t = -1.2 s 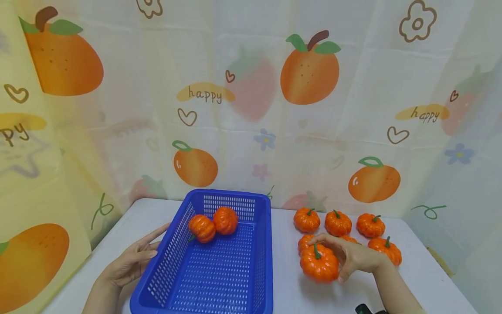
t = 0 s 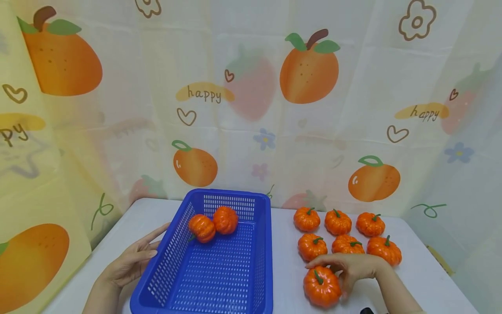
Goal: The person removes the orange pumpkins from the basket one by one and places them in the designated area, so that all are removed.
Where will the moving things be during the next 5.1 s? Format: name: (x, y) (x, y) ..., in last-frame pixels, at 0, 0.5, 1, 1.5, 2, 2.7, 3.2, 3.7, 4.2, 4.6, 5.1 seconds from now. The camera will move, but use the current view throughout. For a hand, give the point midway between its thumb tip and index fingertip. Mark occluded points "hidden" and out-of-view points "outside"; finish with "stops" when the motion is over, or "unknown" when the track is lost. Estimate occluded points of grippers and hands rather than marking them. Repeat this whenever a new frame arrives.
right hand: (319, 278) (323, 275) (324, 269) (308, 248) (276, 218) (237, 203) (224, 206) (220, 212) (217, 223) (223, 224) (221, 216)

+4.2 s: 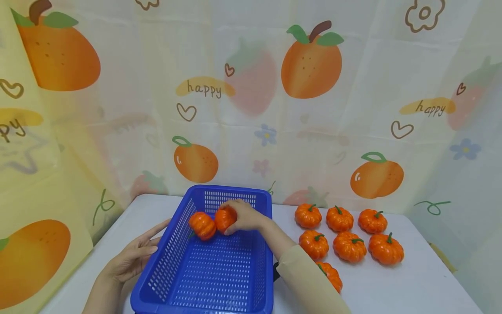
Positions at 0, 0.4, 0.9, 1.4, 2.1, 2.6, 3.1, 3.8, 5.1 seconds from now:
orange pumpkin: (226, 219) (230, 223) (228, 214) (231, 200) (246, 182) (280, 171) (306, 181) (338, 207) (365, 258)
right hand: (218, 220) (223, 220) (222, 212) (227, 197) (241, 182) (276, 170) (301, 179) (333, 205) (360, 253)

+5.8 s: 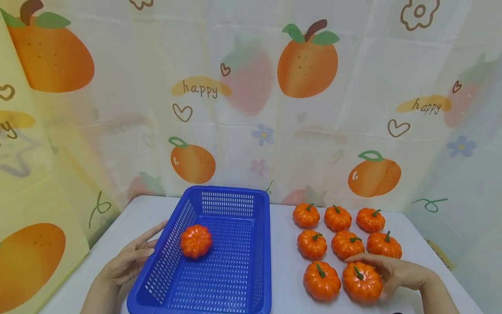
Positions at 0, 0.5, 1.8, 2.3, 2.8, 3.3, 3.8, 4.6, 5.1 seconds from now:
right hand: (358, 274) (361, 275) (364, 258) (345, 236) (307, 205) (264, 191) (221, 187) (190, 201) (189, 221)

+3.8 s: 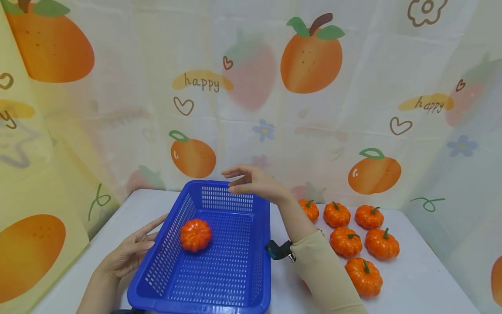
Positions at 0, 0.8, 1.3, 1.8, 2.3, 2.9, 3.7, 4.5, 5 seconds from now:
orange pumpkin: (196, 235) (196, 235) (196, 235) (196, 236) (195, 236) (196, 237) (199, 203) (226, 175) (262, 164)
right hand: (222, 183) (190, 196) (189, 216) (193, 225) (195, 230) (195, 234) (199, 202) (226, 170) (261, 162)

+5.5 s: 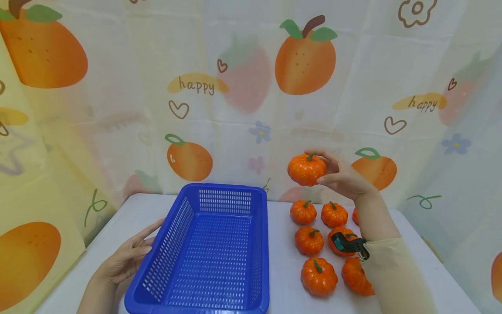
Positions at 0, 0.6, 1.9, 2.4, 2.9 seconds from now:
orange pumpkin: (307, 169) (360, 199) hidden hidden hidden
right hand: (305, 166) (359, 196) unknown

